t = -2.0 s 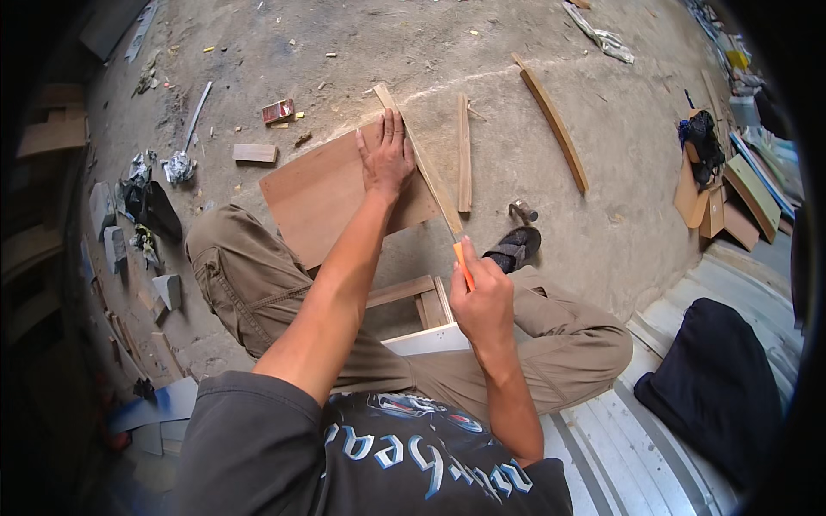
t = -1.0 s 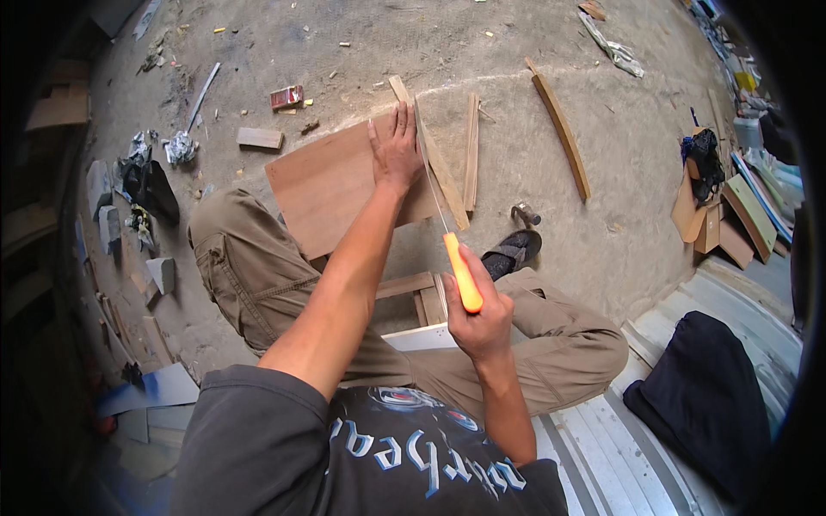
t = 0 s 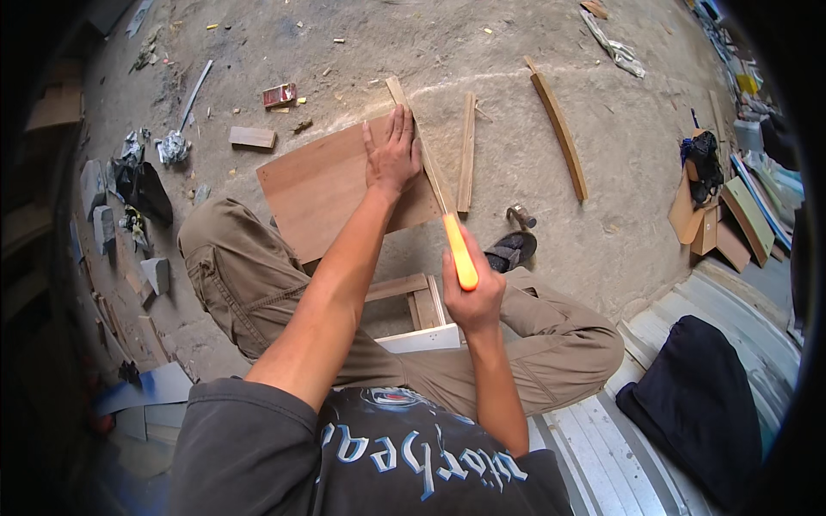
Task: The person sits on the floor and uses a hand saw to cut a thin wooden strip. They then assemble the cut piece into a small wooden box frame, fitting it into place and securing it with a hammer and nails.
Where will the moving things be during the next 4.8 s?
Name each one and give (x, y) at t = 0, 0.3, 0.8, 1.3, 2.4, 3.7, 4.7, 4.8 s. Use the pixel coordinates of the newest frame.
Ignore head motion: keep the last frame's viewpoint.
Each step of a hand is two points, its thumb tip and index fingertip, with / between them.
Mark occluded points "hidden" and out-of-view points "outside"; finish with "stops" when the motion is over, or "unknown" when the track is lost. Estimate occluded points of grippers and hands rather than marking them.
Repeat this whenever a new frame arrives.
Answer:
hand saw with yellow-orange handle: (448, 215) (446, 200) (454, 203) (465, 190) (491, 178) (466, 207) (447, 188) (446, 179)
thin flat wooden strip: (429, 155) (425, 154) (431, 160) (425, 156) (355, 151) (397, 175) (417, 173) (416, 177)
left hand: (417, 141)/(407, 111) (415, 141)/(407, 111) (419, 145)/(416, 114) (419, 137)/(408, 118) (313, 176)/(307, 175) (391, 183)/(382, 157) (414, 153)/(412, 136) (414, 153)/(412, 133)
right hand: (447, 261)/(464, 233) (447, 240)/(464, 212) (452, 240)/(469, 214) (446, 224)/(456, 204) (463, 217)/(478, 192) (452, 233)/(465, 216) (445, 220)/(455, 200) (444, 211)/(454, 192)

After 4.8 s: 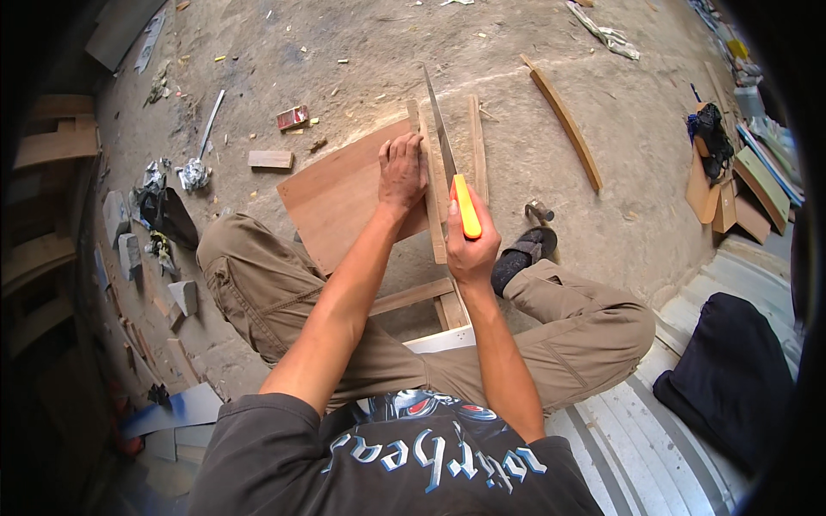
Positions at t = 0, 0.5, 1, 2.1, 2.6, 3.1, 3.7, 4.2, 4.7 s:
hand saw with yellow-orange handle: (456, 175) (441, 177) (441, 190) (446, 208) (462, 205) (464, 186) (465, 188) (463, 177) (479, 179)
thin flat wooden strip: (430, 182) (427, 178) (431, 178) (431, 175) (436, 170) (440, 171) (441, 175) (443, 171) (439, 167)
left hand: (425, 158)/(421, 140) (417, 158)/(414, 127) (420, 157)/(416, 126) (419, 156)/(414, 128) (425, 149)/(417, 122) stops
right hand: (456, 206)/(464, 187) (443, 212)/(455, 191) (442, 225)/(455, 199) (447, 239)/(461, 213) (464, 241)/(475, 216) (469, 217)/(478, 193) (470, 219)/(478, 195) (468, 209)/(476, 188) (449, 217)/(475, 188)

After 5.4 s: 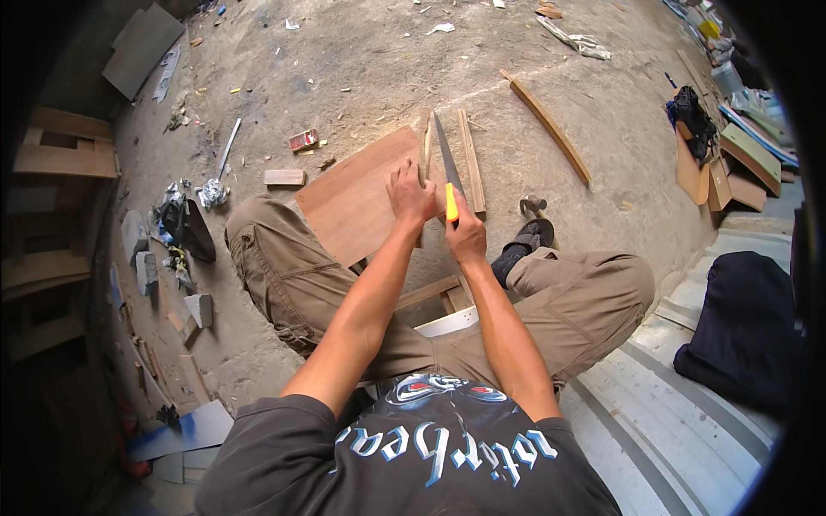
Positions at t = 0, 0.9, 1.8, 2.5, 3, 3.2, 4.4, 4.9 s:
hand saw with yellow-orange handle: (452, 178) (438, 168) (461, 181) (496, 194) (494, 183) (527, 187) (466, 192) (444, 198)
thin flat wooden strip: (429, 161) (410, 190) (432, 204) (463, 189) (441, 158) (403, 144) (429, 158) (428, 171)
left hand: (428, 181)/(415, 164) (411, 208)/(405, 202) (423, 200)/(441, 216) (409, 202)/(402, 188) (341, 137)/(343, 135) (345, 114)/(343, 106) (398, 103)/(398, 105) (396, 112)/(395, 120)
right hand: (447, 213)/(458, 186) (421, 168)/(429, 173) (449, 158)/(461, 164) (529, 180)/(524, 190) (523, 180)/(519, 185) (517, 190)/(532, 190) (461, 230)/(482, 207) (440, 235)/(459, 208)

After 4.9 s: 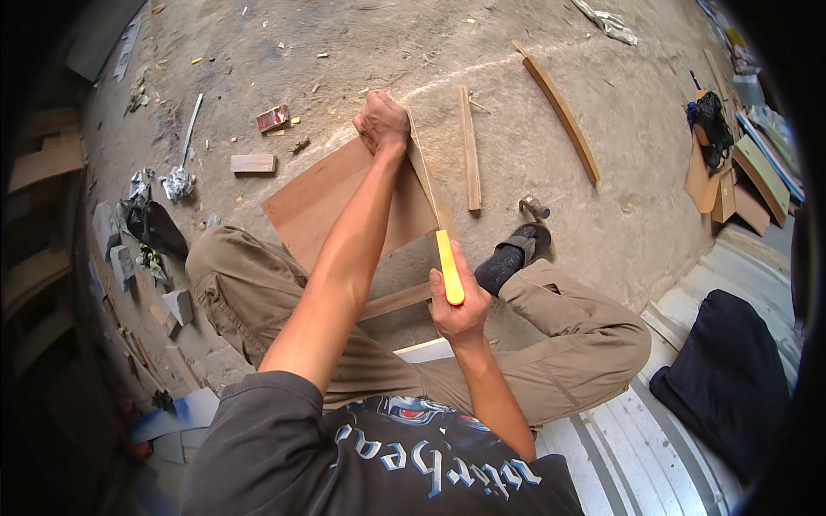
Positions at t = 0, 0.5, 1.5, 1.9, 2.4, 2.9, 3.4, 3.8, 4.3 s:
hand saw with yellow-orange handle: (440, 230) (447, 231) (458, 234) (455, 240) (456, 227) (440, 193) (467, 266) (469, 262) (446, 208)
right hand: (433, 275)/(457, 243) (446, 269)/(463, 237) (464, 277)/(478, 245) (463, 291)/(476, 258) (458, 260)/(470, 229) (446, 243)/(454, 209) (471, 293)/(481, 259) (469, 294)/(479, 261) (454, 258)/(463, 224)

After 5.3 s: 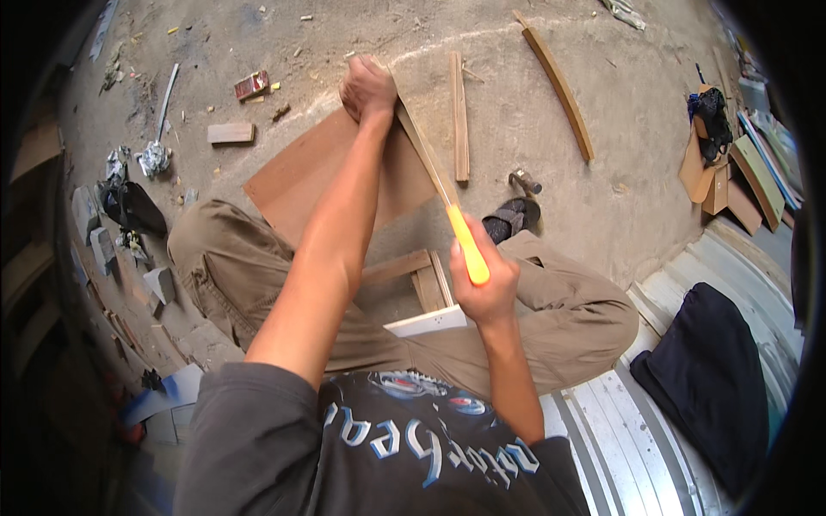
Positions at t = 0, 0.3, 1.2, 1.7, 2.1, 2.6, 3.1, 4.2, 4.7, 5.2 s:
hand saw with yellow-orange handle: (450, 206) (465, 255) (442, 221) (449, 246) (448, 235) (448, 201) (459, 255) (440, 227) (455, 273) (440, 227)
thin flat wooden strip: (414, 137) (420, 147) (423, 150) (424, 150) (424, 141) (424, 139) (426, 144) stops
right hand: (457, 250)/(467, 212) (464, 286)/(478, 249) (448, 275)/(461, 237) (447, 286)/(467, 249) (448, 280)/(463, 246) (457, 257)/(469, 220) (462, 296)/(476, 261) (439, 278)/(457, 241) (450, 308)/(468, 272) (437, 273)/(449, 236)

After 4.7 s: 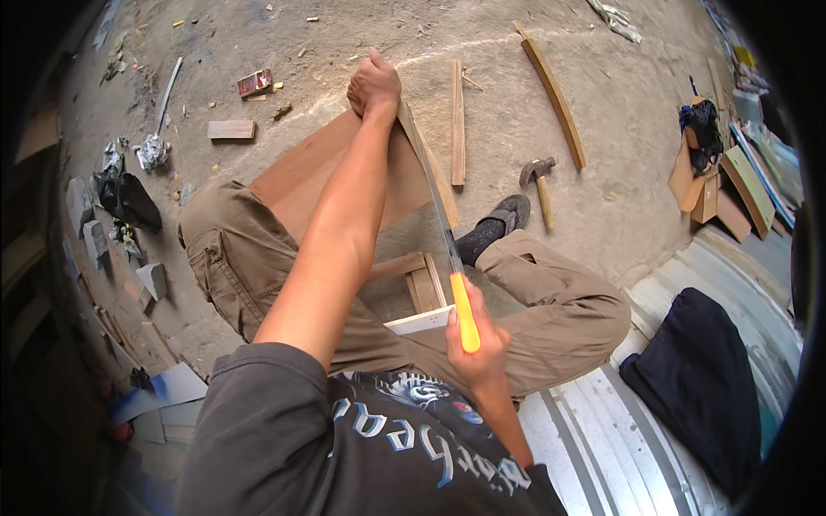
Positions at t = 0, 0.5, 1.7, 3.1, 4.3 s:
hand saw with yellow-orange handle: (456, 268) (442, 224) (438, 193) (430, 189) (441, 276)
thin flat wooden strip: (425, 146) (427, 150) (429, 150) (417, 143) (397, 127)
left hand: (377, 50)/(377, 68) (380, 52)/(381, 68) (375, 50)/(375, 67) (381, 46)/(382, 64) outside/(404, 25)
right hand: (450, 302)/(468, 267) (437, 268)/(450, 233) (433, 250)/(452, 216) (422, 228)/(442, 197) (435, 304)/(454, 273)

